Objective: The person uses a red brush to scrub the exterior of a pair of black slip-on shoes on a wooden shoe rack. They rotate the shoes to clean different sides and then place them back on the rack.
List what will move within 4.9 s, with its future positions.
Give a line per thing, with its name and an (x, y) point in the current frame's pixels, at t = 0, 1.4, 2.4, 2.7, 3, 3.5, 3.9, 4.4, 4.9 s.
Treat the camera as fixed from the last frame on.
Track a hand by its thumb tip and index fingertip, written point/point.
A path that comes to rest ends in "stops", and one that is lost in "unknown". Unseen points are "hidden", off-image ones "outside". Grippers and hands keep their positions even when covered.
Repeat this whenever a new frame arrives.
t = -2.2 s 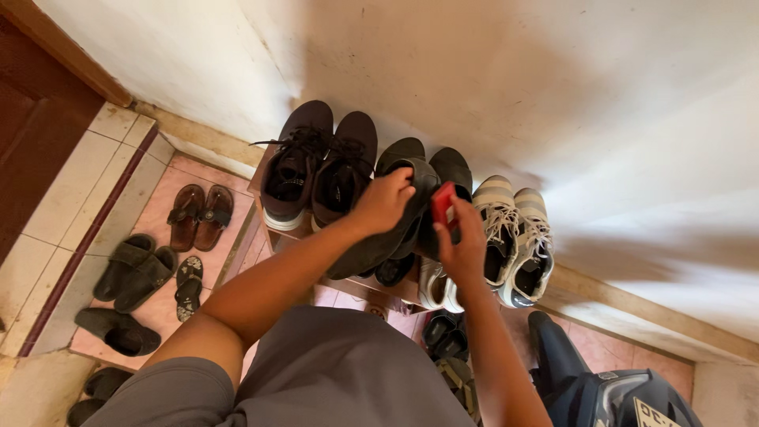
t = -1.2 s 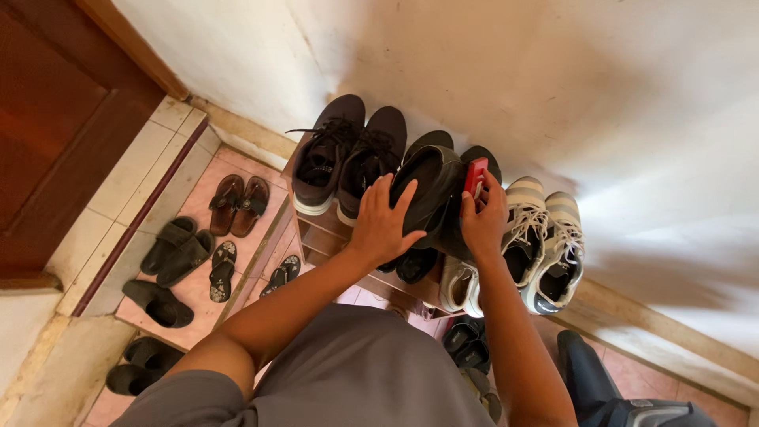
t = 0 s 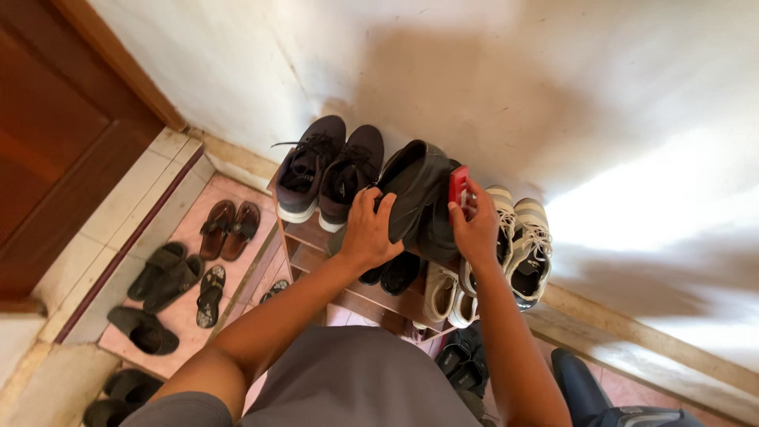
red shoe brush: (458, 186) (474, 171) (470, 174) (492, 170) (447, 182) (484, 173) (483, 180) (469, 180) (449, 191)
black slip-on shoe: (403, 196) (431, 194) (427, 192) (436, 193) (428, 196) (433, 189) stops
left hand: (400, 240)/(392, 194) (413, 233)/(419, 189) (408, 230)/(411, 186) (409, 234)/(413, 191) (408, 233)/(412, 191) (408, 231)/(410, 187) (413, 238)/(410, 200) (412, 229)/(403, 199) (411, 227)/(400, 198)
right hand: (452, 205)/(467, 180) (469, 188)/(482, 165) (467, 194)/(479, 169) (486, 184)/(499, 160) (448, 203)/(454, 179) (478, 190)/(491, 167) (477, 194)/(489, 173) (465, 198)/(476, 174) (446, 212)/(457, 186)

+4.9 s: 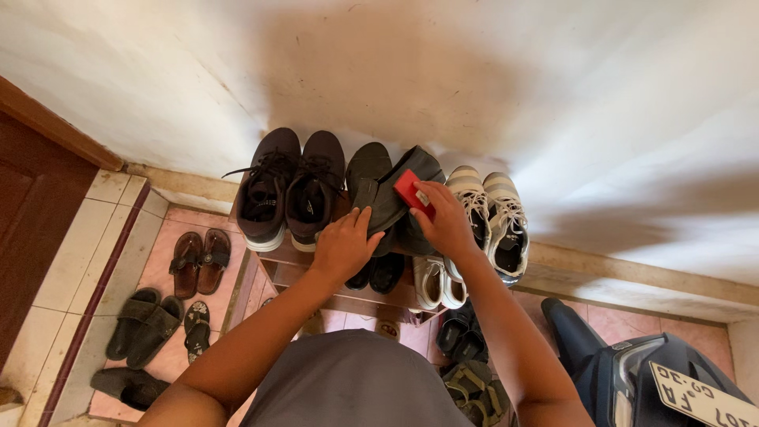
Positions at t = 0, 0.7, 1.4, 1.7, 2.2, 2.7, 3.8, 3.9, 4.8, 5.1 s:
red shoe brush: (412, 191) (428, 193) (387, 194) (433, 164) (413, 178) (417, 177) (424, 177) (414, 184) (426, 169) (387, 197)
right hand: (414, 212)/(418, 185) (424, 210)/(436, 184) (391, 214)/(392, 186) (429, 181)/(438, 158) (414, 195)/(421, 169) (417, 193)/(424, 168) (420, 193)/(433, 169) (410, 201)/(423, 176) (424, 185)/(432, 164) (391, 216)/(397, 193)

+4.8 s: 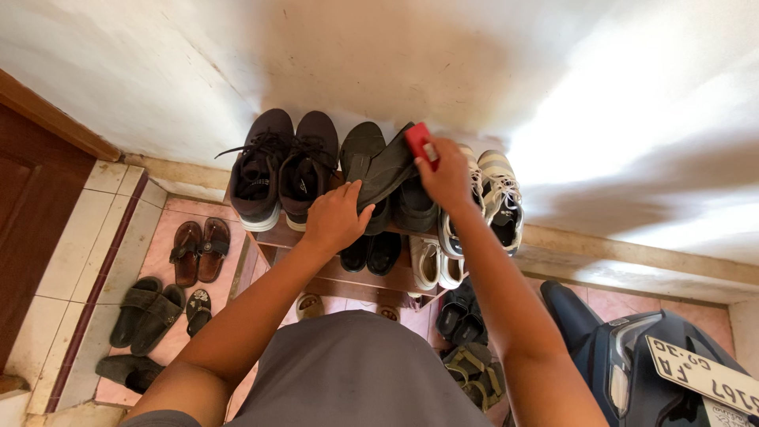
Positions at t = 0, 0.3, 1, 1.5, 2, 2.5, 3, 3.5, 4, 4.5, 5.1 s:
red shoe brush: (421, 144) (384, 171) (398, 159) (374, 201) (426, 180) (444, 168) (396, 211) (384, 205) (370, 212) (320, 223) (362, 178)
black slip-on shoe: (387, 170) (400, 162) (382, 180) (384, 186) (374, 188) (378, 185) (384, 198) (391, 211) (383, 206) (385, 208) (388, 172)
left hand: (371, 208)/(355, 182) (371, 209)/(356, 183) (372, 223)/(354, 187) (347, 242)/(338, 215) (345, 233)/(332, 210) (343, 230)/(331, 208) (358, 247)/(349, 224) (347, 250)/(349, 235) (355, 227)/(359, 220) (326, 233)/(326, 219) (355, 196)/(361, 172)
right hand: (420, 160)/(427, 138) (388, 190)/(393, 166) (401, 175)/(404, 151) (377, 218)/(379, 195) (423, 193)/(429, 173) (439, 181)/(448, 163) (399, 225)/(399, 202) (389, 222)/(393, 192) (376, 215)/(378, 179) (397, 224)/(409, 209) (392, 202)/(408, 199)

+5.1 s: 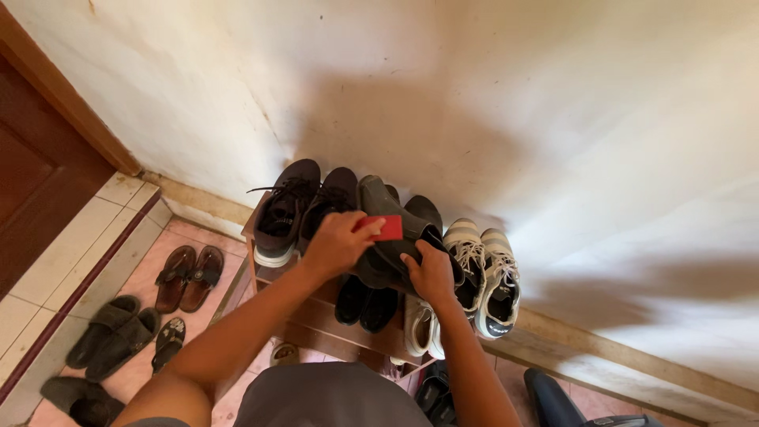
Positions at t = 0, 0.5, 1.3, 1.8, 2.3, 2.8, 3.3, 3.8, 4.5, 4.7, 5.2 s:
red shoe brush: (382, 228) (359, 182) (373, 226) (374, 225) (380, 230) (371, 244) (375, 251) (361, 212) (389, 227) (384, 215) (399, 237)
black slip-on shoe: (403, 228) (405, 233) (387, 246) (382, 242) (395, 252) (392, 260) (408, 263) (409, 258) (409, 257) (404, 255) (402, 242)
left hand: (372, 243)/(382, 222) (353, 197)/(359, 174) (362, 243)/(374, 222) (367, 245)/(374, 221) (368, 246)/(382, 227) (359, 262)/(372, 241) (358, 257)/(379, 249) (351, 229)/(362, 210) (378, 244)/(390, 224) (375, 232)/(384, 210) (388, 254)/(402, 234)
right hand: (402, 255)/(417, 256) (412, 252)/(429, 255) (395, 256)/(399, 244) (391, 235)/(385, 238) (401, 260)/(411, 260) (415, 260)/(399, 245) (436, 262)/(423, 247) (434, 260)/(424, 247) (421, 274)/(433, 251) (432, 271)/(432, 256) (415, 279)/(408, 263)

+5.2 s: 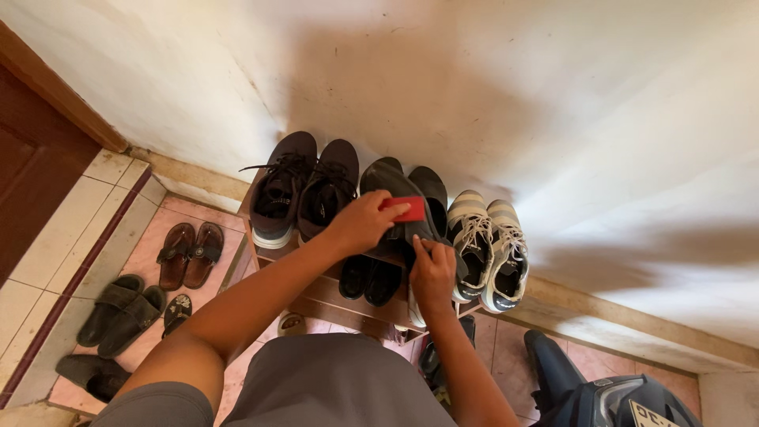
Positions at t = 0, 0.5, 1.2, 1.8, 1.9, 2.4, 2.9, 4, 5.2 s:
red shoe brush: (404, 209) (380, 173) (358, 180) (370, 209) (383, 207) (389, 174) (435, 223) (420, 233) (271, 308)
black slip-on shoe: (407, 213) (411, 218) (414, 205) (435, 213) (452, 217) (439, 215) (419, 215) (403, 191) (274, 335)
left hand: (394, 226)/(407, 205) (372, 192)/(379, 168) (355, 201)/(352, 173) (365, 230)/(367, 200) (376, 232)/(380, 200) (381, 199)/(387, 168) (417, 242)/(434, 221) (406, 247)/(424, 233) (295, 329)/(278, 289)
right hand: (422, 250)/(414, 235) (419, 252)/(412, 235) (447, 230)/(454, 216) (463, 236)/(466, 229) (502, 218)/(486, 207) (498, 226)/(486, 213) (461, 211)/(450, 202) (462, 221)/(453, 207) (308, 383)/(307, 348)

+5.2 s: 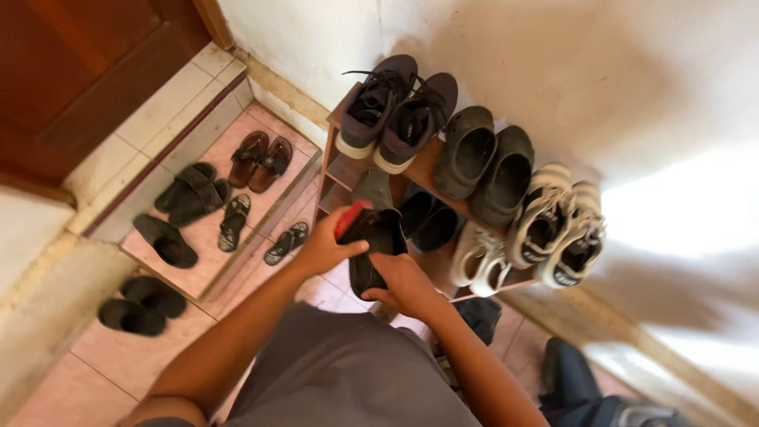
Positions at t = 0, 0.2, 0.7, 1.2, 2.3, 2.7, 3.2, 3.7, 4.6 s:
red shoe brush: (352, 221) (354, 240) (338, 243) (344, 204) (249, 246) (169, 291) (124, 292) (99, 291) (106, 316)
black slip-on shoe: (376, 231) (370, 213) (345, 200) (351, 173) (322, 170) stops
black slip-on shoe: (165, 241) (165, 241) (165, 241) (165, 241) (165, 241) (165, 241) (165, 241) (165, 241) (78, 255)
left hand: (368, 247)/(361, 207) (349, 264)/(365, 227) (329, 257)/(347, 231) (342, 221)/(345, 192) (265, 255)/(251, 239) (187, 291)/(177, 292) (138, 288)/(129, 290) (112, 284)/(105, 285) (112, 312)/(127, 307)
right hand: (366, 297)/(374, 267) (353, 290)/(361, 269) (330, 271)/(341, 250) (351, 225)/(355, 213) (283, 253)/(285, 237) (218, 278)/(219, 262) (183, 300)/(186, 287) (168, 289)/(160, 271) (131, 340)/(133, 330)

